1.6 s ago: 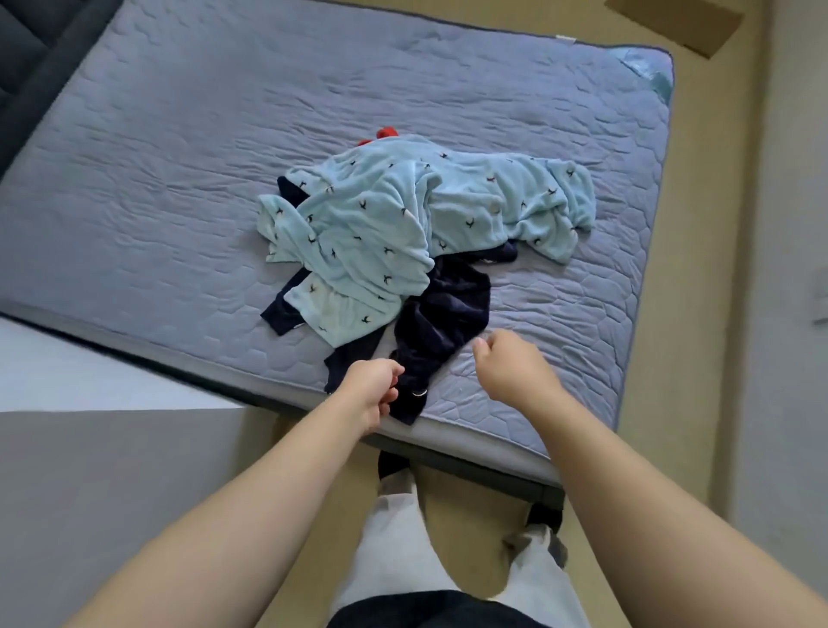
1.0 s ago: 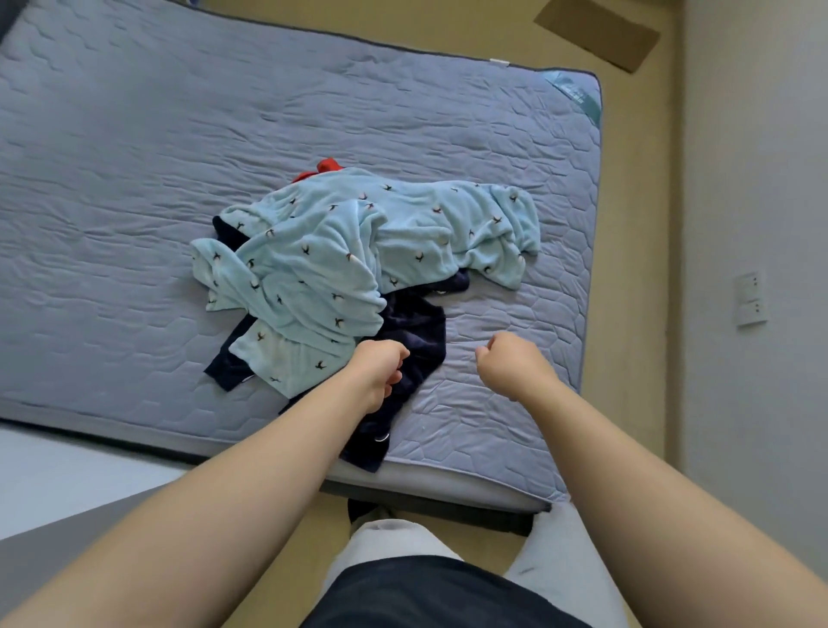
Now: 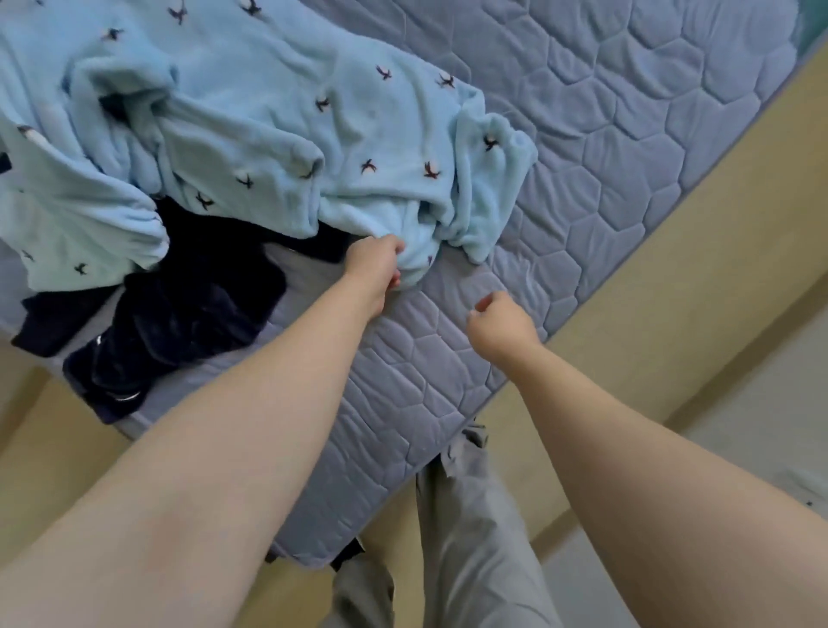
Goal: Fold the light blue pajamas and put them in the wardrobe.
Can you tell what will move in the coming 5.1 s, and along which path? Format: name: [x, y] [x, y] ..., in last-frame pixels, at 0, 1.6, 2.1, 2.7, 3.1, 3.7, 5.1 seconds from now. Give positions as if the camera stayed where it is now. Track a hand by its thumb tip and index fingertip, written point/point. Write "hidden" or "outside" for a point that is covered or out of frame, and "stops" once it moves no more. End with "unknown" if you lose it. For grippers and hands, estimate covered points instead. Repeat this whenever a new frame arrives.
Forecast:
light blue pajama pants: [330, 123] outside outside outside outside outside hidden
right hand: [476, 311]/[479, 311] outside unknown

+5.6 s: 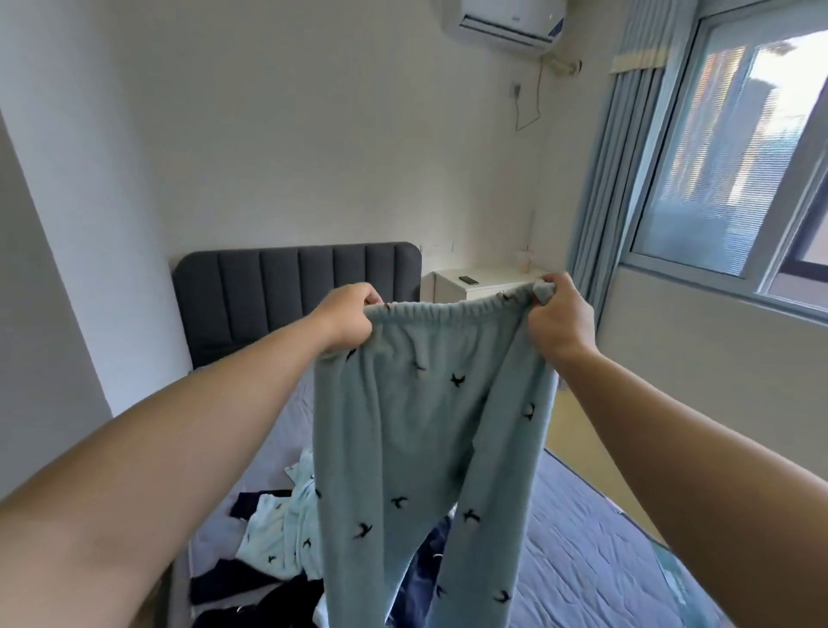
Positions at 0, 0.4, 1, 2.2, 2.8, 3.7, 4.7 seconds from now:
light blue pajama pants: [433, 440] [478, 392] [512, 401] [480, 418] [479, 407] [609, 433] [703, 375]
left hand: [353, 321]/[378, 313] [388, 262]/[378, 251] [420, 262]/[432, 256] [452, 277]/[470, 279] [426, 261]/[444, 260] [566, 298]/[581, 299] [641, 316]/[645, 310]
right hand: [546, 308]/[536, 284] [590, 261]/[580, 242] [575, 303]/[561, 301] [547, 358]/[531, 342] [544, 289]/[542, 275] [710, 332]/[687, 315] [776, 348]/[765, 320]

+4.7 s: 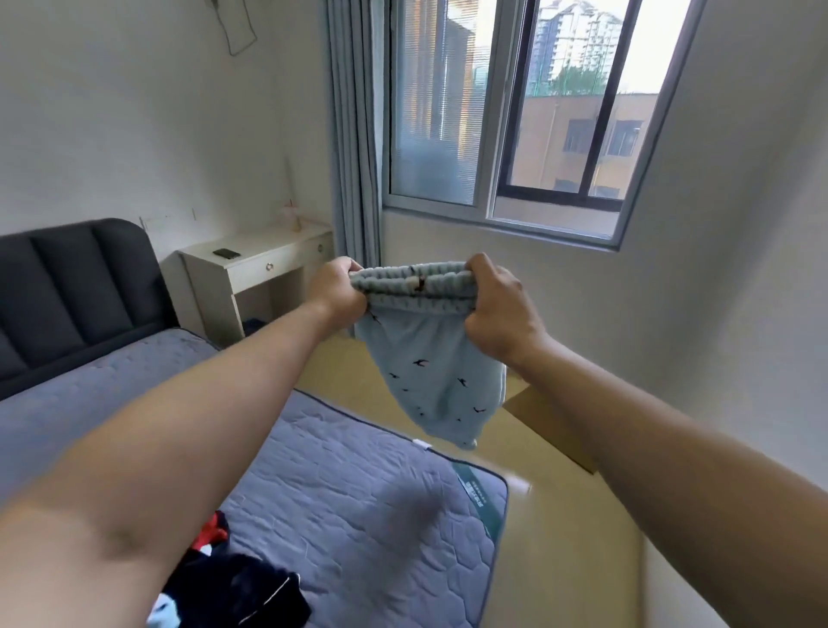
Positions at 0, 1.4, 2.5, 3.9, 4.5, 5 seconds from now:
light blue pajama pants: [427, 356] outside outside outside outside outside
left hand: [358, 296]/[360, 287] outside outside outside outside unknown
right hand: [480, 311]/[466, 281] outside outside outside outside outside

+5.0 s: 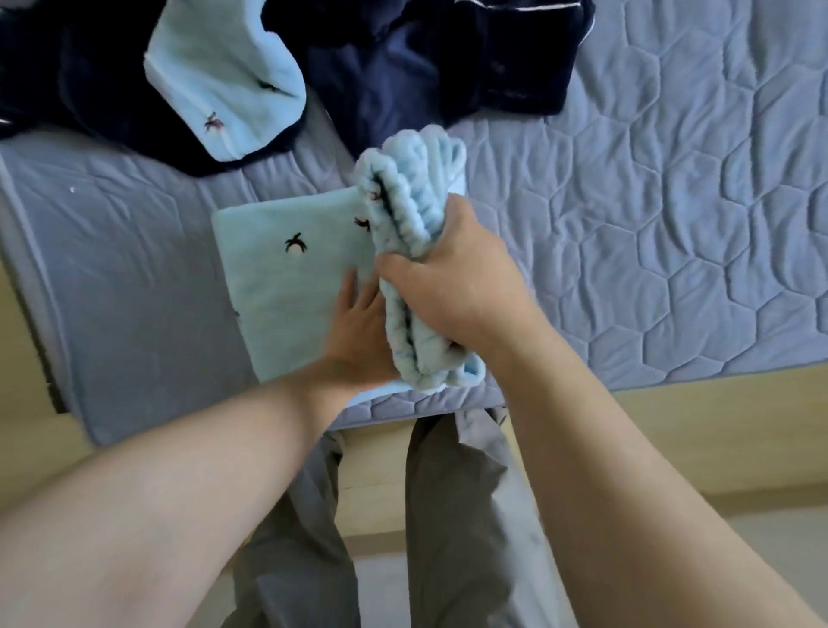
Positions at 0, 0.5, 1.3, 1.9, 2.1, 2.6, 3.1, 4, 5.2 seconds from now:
light blue pajama pants: [356, 265] [310, 268] [320, 301] outside hidden hidden hidden hidden hidden
right hand: [390, 255]/[425, 227] [218, 297]/[261, 263] [350, 288]/[413, 272] [16, 441]/outside unknown

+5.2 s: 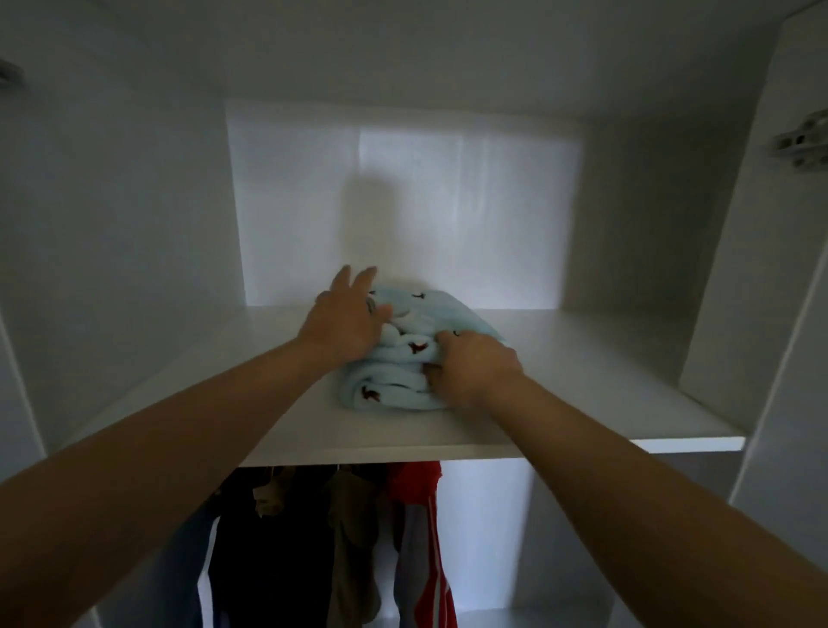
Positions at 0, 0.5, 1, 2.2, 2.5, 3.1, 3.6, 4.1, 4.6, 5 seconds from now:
light blue pajama pants: [411, 347] [424, 326] [424, 311] [428, 299] [440, 291] [558, 348] hidden hidden hidden hidden
left hand: [396, 303]/[372, 269] [401, 380]/[397, 314] [419, 343]/[402, 304] [426, 330]/[414, 285] [445, 323]/[430, 297] outside/[791, 504] unknown
right hand: [425, 365]/[441, 352] [441, 380]/[452, 324] [455, 349]/[454, 314] [460, 325]/[468, 310] [481, 307]/[493, 295] outside unknown

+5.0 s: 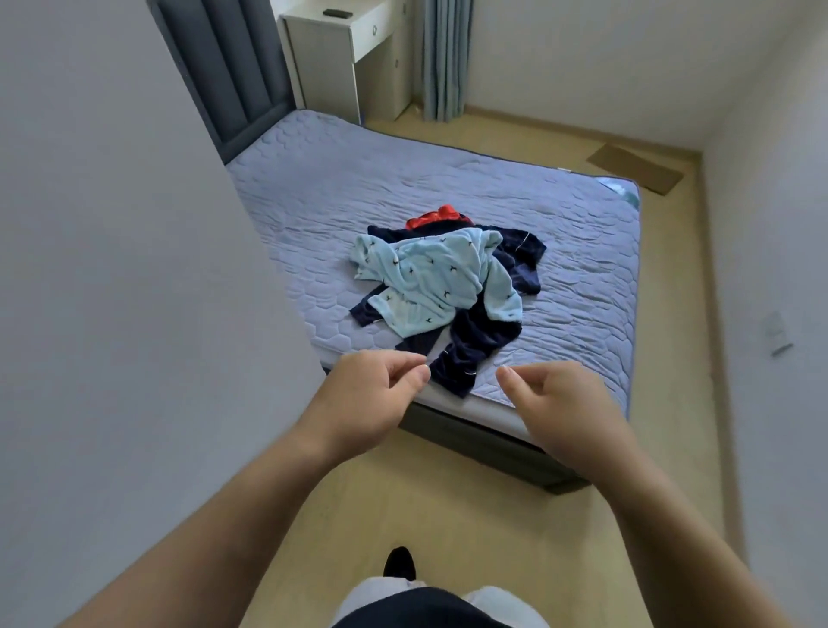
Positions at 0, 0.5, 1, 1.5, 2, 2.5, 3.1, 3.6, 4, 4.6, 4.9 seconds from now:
light blue pajama top: [433, 276] [433, 276] [433, 276] [434, 267] [427, 264] [487, 257] [547, 219] [611, 275] [670, 309] [634, 268] [619, 248]
left hand: [426, 371]/[426, 357] [434, 258]/[434, 262] [427, 262]/[431, 266] [410, 281]/[416, 284] [428, 257]/[399, 234] [470, 176]/[472, 174] [570, 36]/[575, 51] [667, 225]/[658, 126] [650, 201]/[663, 199] [681, 169]/[665, 146] [660, 103]/[668, 99]
right hand: [501, 368]/[524, 410] [489, 261]/[503, 281] [458, 275]/[460, 282] [446, 263]/[453, 264] [444, 192]/[441, 194] [537, 151]/[534, 154] [626, 245]/[625, 228] [822, 31]/[795, 32] [820, 94]/[810, 101] outside outside

